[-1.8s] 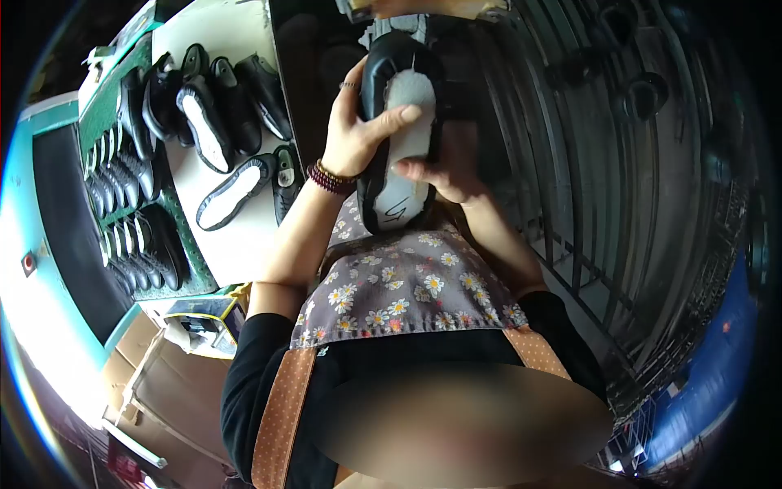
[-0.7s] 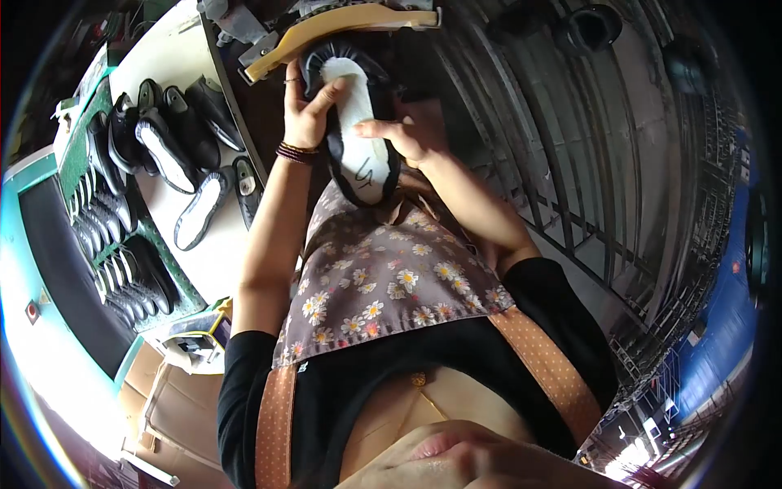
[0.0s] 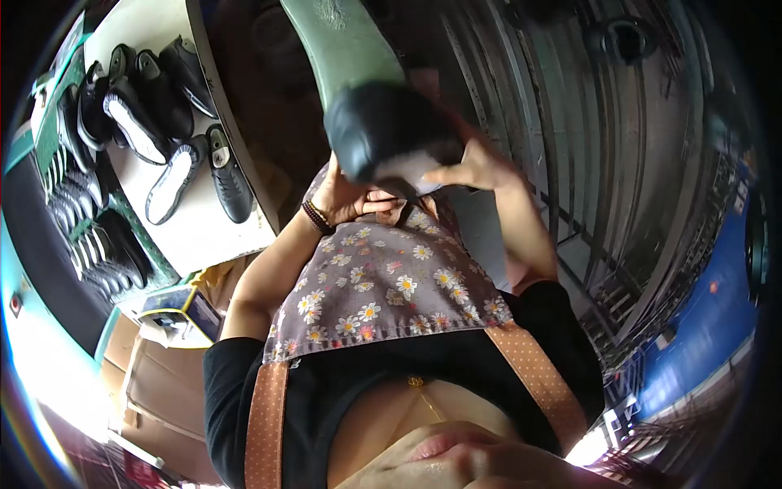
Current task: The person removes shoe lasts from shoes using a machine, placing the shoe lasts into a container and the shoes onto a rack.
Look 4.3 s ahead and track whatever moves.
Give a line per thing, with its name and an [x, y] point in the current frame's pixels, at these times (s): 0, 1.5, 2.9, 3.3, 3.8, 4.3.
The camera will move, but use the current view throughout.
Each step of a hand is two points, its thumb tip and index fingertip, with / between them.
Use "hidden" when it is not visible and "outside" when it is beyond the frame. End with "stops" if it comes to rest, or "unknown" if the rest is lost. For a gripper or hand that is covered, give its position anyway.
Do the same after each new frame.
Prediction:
black leather shoe: [391, 137] [553, 84] [586, 86] stops
black leather shoe: [175, 181] hidden [196, 108] [323, 100] [368, 83] [354, 87]
green plastic shoe last: [345, 46] [269, 235] hidden hidden hidden hidden
left hand: [336, 143]/[393, 161] [262, 241]/[279, 201] [224, 136]/[188, 105] [332, 72]/outside [343, 5]/[367, 4] [348, 31]/outside
right hand: [429, 174]/[426, 105] [530, 100]/[544, 93] [419, 134]/[420, 117] [357, 155]/[350, 66] [379, 68]/[365, 66] [372, 72]/[352, 76]

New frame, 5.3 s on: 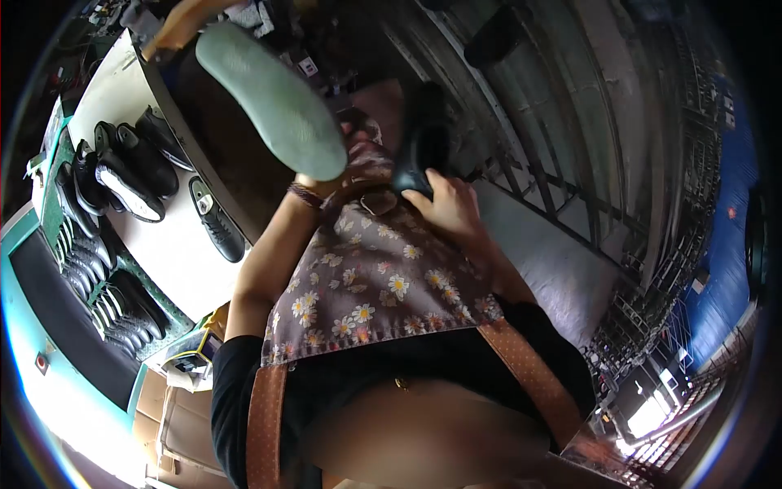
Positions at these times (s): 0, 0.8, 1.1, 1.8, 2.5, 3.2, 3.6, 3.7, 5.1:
black leather shoe: [422, 144] [501, 106] [505, 104] [514, 101] stops
black leather shoe: [216, 220] [216, 220] [216, 220] [214, 212] [188, 161] [360, 80] [364, 78] [346, 91] [419, 132]
green plastic shoe last: [271, 100] [256, 205] [294, 272] hidden hidden hidden hidden hidden hidden
green plastic shoe last: [204, 199] [204, 199] [204, 199] [213, 180] [194, 136] hidden hidden hidden [326, 77]
left hand: [320, 137]/[346, 127] [235, 218]/[245, 181] [278, 289]/[274, 269] [231, 208]/[209, 214] [244, 166]/[184, 144] [328, 30]/[324, 21] [291, 50]/[303, 45] [278, 50]/[292, 46] [390, 153]/[399, 141]
right hand: [408, 191]/[428, 178] [489, 119]/[496, 113] [485, 91]/[493, 86] [427, 86]/[430, 79] [367, 111]/[362, 97] [361, 78]/[348, 57] [343, 92]/[331, 62] [329, 92]/[325, 64] [405, 164]/[407, 141]

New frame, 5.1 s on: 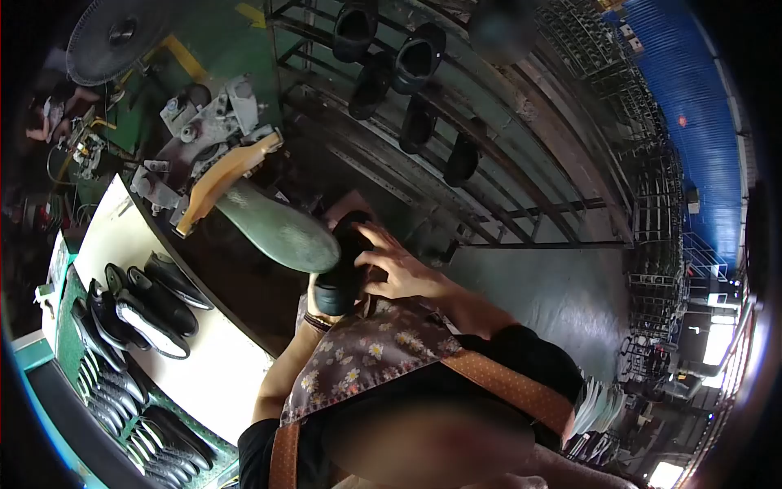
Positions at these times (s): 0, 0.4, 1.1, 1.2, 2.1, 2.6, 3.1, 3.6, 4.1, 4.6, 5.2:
black leather shoe: [343, 263] [334, 235] outside outside [508, 22] hidden hidden hidden hidden hidden hidden
black leather shoe: [152, 326] [152, 326] [152, 326] [152, 326] [152, 326] [152, 326] [152, 326] [152, 326] [152, 326] [152, 326] [154, 342]
green plastic shoe last: [276, 227] [276, 227] [236, 258] [238, 258] [224, 294] [280, 428] [320, 425] [340, 411] hidden hidden hidden
left hand: [351, 278]/[361, 261] [305, 242]/[343, 230] [251, 295]/[255, 278] [250, 295]/[257, 278] [210, 306]/[219, 278] [271, 432]/[263, 401] [317, 426]/[315, 412] [333, 409]/[357, 417] [254, 449]/[246, 454] [161, 346]/[134, 354] [167, 393]/[146, 364]
right hand: [367, 283]/[360, 263] [362, 290]/[362, 266] [438, 5]/[467, 4] [440, 3]/[473, 8] [493, 50]/[525, 46] outside [169, 339]/[157, 327] [193, 346]/[184, 330] [205, 360]/[200, 345] [244, 349]/[242, 330] [202, 371]/[182, 318]

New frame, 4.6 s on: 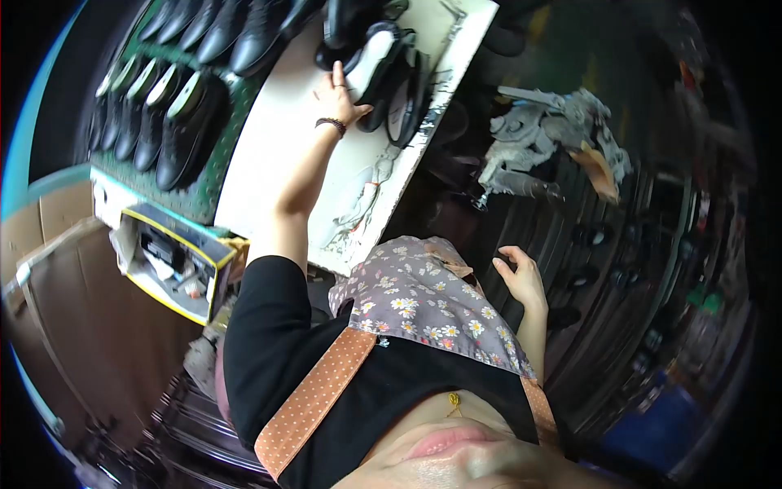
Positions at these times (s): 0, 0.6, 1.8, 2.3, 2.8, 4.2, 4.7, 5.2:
black leather shoe: [370, 64] [449, 139] [554, 242] [529, 232] [513, 220] [509, 277] [550, 295] [601, 318]
green plastic shoe last: hidden hidden hidden hidden hidden [544, 218] [544, 218] [512, 205]
left hand: [365, 107]/[336, 65] [457, 200]/[435, 138] [584, 211]/[579, 211] [571, 200]/[566, 196] [543, 181]/[542, 178] [513, 269]/[528, 260] [519, 239]/[525, 250] [508, 177]/[503, 179]
right hand: [498, 260]/[505, 251] [501, 245]/[517, 203] [590, 263]/[580, 237] [562, 245]/[552, 228] [546, 229]/[533, 221] [514, 304]/[531, 272] [524, 318]/[532, 330] [586, 311]/[594, 317]

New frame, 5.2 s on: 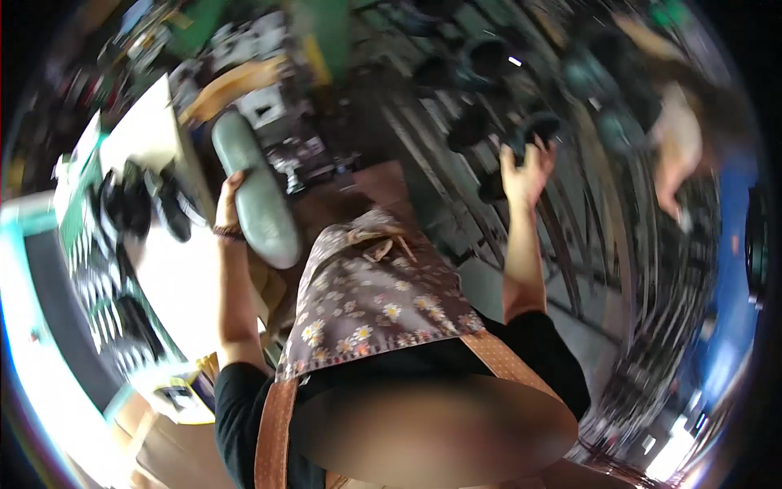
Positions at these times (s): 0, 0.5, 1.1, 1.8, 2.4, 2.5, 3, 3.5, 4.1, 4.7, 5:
black leather shoe: [535, 137] hidden hidden hidden hidden hidden hidden [515, 170] stops
black leather shoe: [176, 204] [176, 204] [176, 204] [179, 207] [224, 214] [257, 224] [266, 221] [260, 219] [284, 230] [313, 273] [316, 222]
green plastic shoe last: [257, 189] [285, 328] hidden hidden hidden hidden hidden hidden hidden hidden hidden
green plastic shoe last: hidden hidden hidden [154, 193] [170, 200] [207, 209] hidden hidden [248, 151] [248, 151] [247, 216]
left hand: [236, 176]/[255, 170] [267, 333]/[271, 310] [237, 344]/[238, 338] [193, 235]/[188, 237] [195, 270]/[215, 246] [199, 256]/[212, 215] [240, 167]/[255, 156] [240, 183]/[251, 170] [249, 217]/[262, 200] [289, 244]/[320, 252] [287, 213]/[317, 211]
right hand: [508, 150]/[525, 145] [365, 181]/[366, 165] [289, 223]/[286, 215] [325, 258]/[326, 249] [243, 239]/[236, 212] [247, 248]/[235, 210] [255, 206]/[279, 175] [256, 214]/[270, 186] [286, 236]/[298, 194] [337, 266]/[314, 239] [330, 271]/[321, 243]

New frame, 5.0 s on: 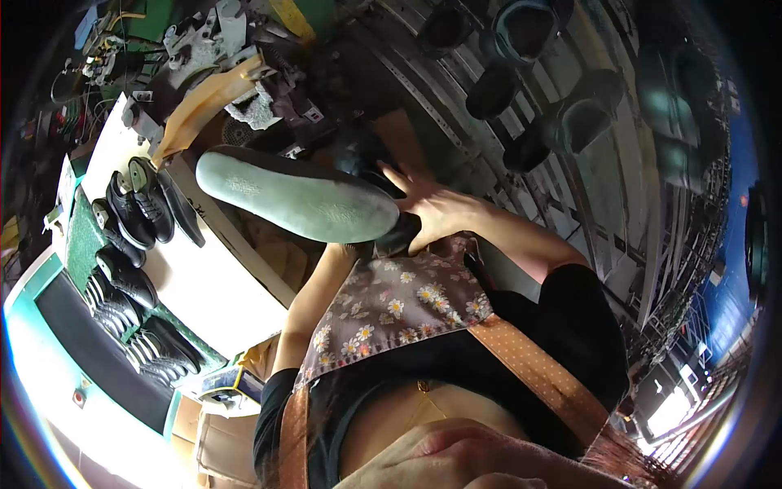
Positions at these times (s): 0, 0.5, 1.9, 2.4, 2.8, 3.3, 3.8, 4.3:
black leather shoe: [376, 183] [394, 34] hidden hidden hidden hidden hidden hidden
black leather shoe: [182, 208] [182, 208] [182, 208] [185, 151] [185, 166] [292, 134] [321, 96] [321, 107]
green plastic shoe last: [297, 196] [280, 190] hidden hidden hidden hidden hidden hidden
left hand: [341, 180]/[376, 170] [241, 205]/[263, 170] [252, 278]/[231, 287] [214, 167]/[182, 171] [209, 205]/[199, 189] [281, 132]/[239, 93] [288, 59]/[295, 51] [294, 69]/[278, 54]
right hand: [409, 238]/[393, 209] [380, 75]/[393, 68] [430, 62]/[434, 59] [491, 177]/[489, 175] [449, 158]/[448, 156] [305, 149]/[298, 102] [314, 85]/[320, 55] [330, 110]/[313, 74]

